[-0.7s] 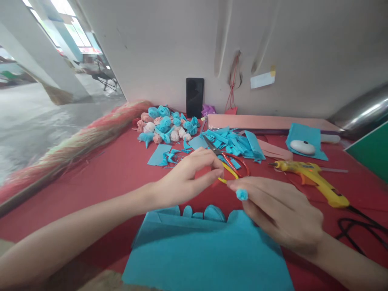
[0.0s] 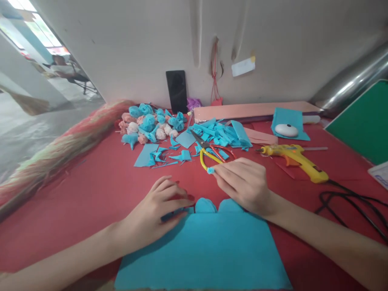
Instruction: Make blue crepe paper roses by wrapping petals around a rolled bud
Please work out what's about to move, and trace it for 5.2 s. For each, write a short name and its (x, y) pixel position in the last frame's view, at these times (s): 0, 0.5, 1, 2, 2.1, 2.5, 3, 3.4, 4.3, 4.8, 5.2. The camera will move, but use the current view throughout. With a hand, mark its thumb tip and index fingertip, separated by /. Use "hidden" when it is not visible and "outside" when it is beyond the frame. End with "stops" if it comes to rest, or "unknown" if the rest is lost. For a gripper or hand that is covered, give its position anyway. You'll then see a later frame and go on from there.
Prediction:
blue crepe paper rose bud on wire stem: (210, 171) (218, 161) (217, 161) (199, 190) (198, 190) (197, 193) stops
left hand: (182, 209)/(195, 208) (234, 212)/(237, 215) (185, 201)/(197, 200) (185, 213)/(191, 217) (185, 212)/(192, 215) (187, 214)/(191, 216) (188, 214)/(192, 214) (189, 217)/(192, 219) (189, 218)/(193, 218) (187, 214)/(192, 216) (186, 215)/(191, 220)
right hand: (216, 171)/(211, 171) (218, 169)/(216, 162) (215, 166)/(213, 158) (199, 196)/(200, 210) (199, 197)/(199, 212) (199, 199)/(198, 214) stops

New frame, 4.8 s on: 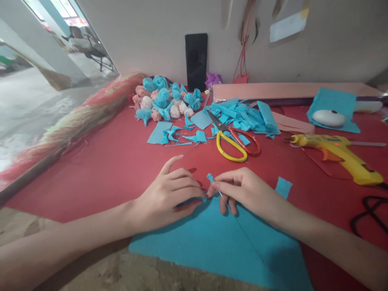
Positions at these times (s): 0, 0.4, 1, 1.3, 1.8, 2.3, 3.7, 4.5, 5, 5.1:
blue crepe paper rose bud on wire stem: (210, 177) (210, 177) (210, 177) (210, 178) (211, 177) (220, 162) (232, 169) (237, 172) (234, 177) (234, 177)
small blue crepe paper petal: hidden hidden hidden (204, 198) (200, 188) (197, 182) (229, 180) (234, 185) (230, 189) (230, 190)
left hand: (198, 195)/(204, 198) (197, 196)/(202, 202) (195, 194)/(201, 202) (195, 194)/(202, 197) (194, 186)/(197, 190) (194, 179)/(195, 183) (201, 212)/(210, 220) (196, 211)/(203, 221) (194, 209)/(204, 216) (196, 208)/(206, 213)
right hand: (212, 185)/(209, 200) (211, 185)/(209, 199) (211, 186)/(209, 201) (213, 186)/(209, 200) (210, 183)/(208, 198) (218, 171)/(212, 181) (233, 179)/(238, 191) (241, 181)/(248, 191) (238, 185)/(240, 194) (239, 184)/(240, 195)

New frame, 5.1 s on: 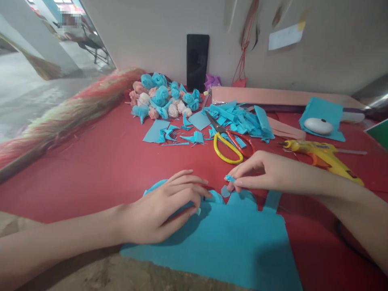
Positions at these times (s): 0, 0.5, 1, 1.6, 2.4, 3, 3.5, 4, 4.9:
blue crepe paper rose bud on wire stem: (230, 179) (239, 158) (253, 185) (243, 229) (238, 207) (278, 176) (261, 152) (284, 153) (248, 195)
small blue crepe paper petal: (198, 211) (195, 157) (233, 158) (254, 189) (237, 172) hidden (227, 162) (240, 150) (255, 182)
left hand: (191, 209)/(202, 214) (181, 163)/(195, 178) (243, 193)/(261, 187) unknown
right hand: (234, 186)/(235, 197) (234, 168)/(228, 191) (256, 194)/(259, 237) unknown

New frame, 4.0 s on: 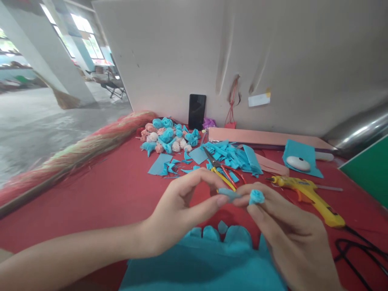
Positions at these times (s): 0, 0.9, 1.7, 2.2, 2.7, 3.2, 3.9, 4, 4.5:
blue crepe paper rose bud on wire stem: (256, 197) (235, 230) (233, 219) (232, 214) (242, 211) (236, 215) (230, 214) (229, 213) (235, 214)
small blue crepe paper petal: (228, 193) (239, 219) (236, 213) (232, 207) (235, 212) (233, 219) hidden hidden hidden
left hand: (227, 198)/(226, 197) (230, 221)/(253, 225) (233, 223)/(246, 222) (233, 219)/(240, 222) (234, 214)/(250, 225) (237, 224)/(241, 222) (234, 223)/(224, 224) (234, 223)/(224, 225) (231, 221)/(233, 226)
right hand: (243, 205)/(231, 212) (236, 222)/(227, 237) (236, 218)/(235, 240) (235, 219)/(227, 229) (233, 222)/(226, 252) (229, 225)/(214, 245) (220, 229)/(221, 246) (220, 226)/(221, 244) (229, 226)/(227, 247)

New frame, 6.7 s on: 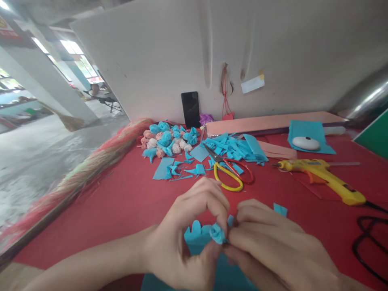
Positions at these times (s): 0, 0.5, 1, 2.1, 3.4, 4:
blue crepe paper rose bud on wire stem: (218, 234) (214, 230) (216, 230) (223, 212) (238, 236) (238, 255)
left hand: (228, 247)/(229, 243) (215, 242)/(223, 239) (213, 241)/(226, 240) (217, 226)/(230, 210) (238, 249)/(251, 232) (247, 264)/(257, 245)
right hand: (229, 236)/(229, 255) (246, 236)/(229, 251) (220, 245)/(225, 250) (231, 214)/(236, 246) (231, 236)/(219, 253) (236, 251)/(223, 262)

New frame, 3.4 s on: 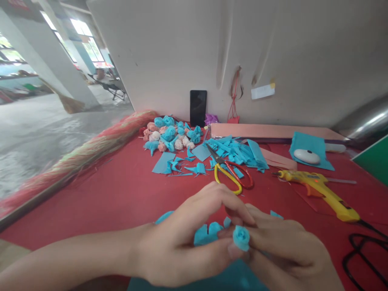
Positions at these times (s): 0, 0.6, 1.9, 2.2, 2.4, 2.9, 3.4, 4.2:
blue crepe paper rose bud on wire stem: (241, 238) (241, 256) (236, 245) (234, 245) (232, 244) (220, 245) (218, 255) (220, 244)
left hand: (242, 250)/(257, 235) (253, 265)/(262, 248) (235, 255)/(243, 240) (239, 258)/(236, 251) (237, 256)/(236, 249) (226, 259)/(232, 258) (220, 249)/(225, 248) (220, 255)/(230, 252)
right hand: (233, 237)/(219, 252) (238, 252)/(222, 261) (239, 254)/(241, 259) unknown

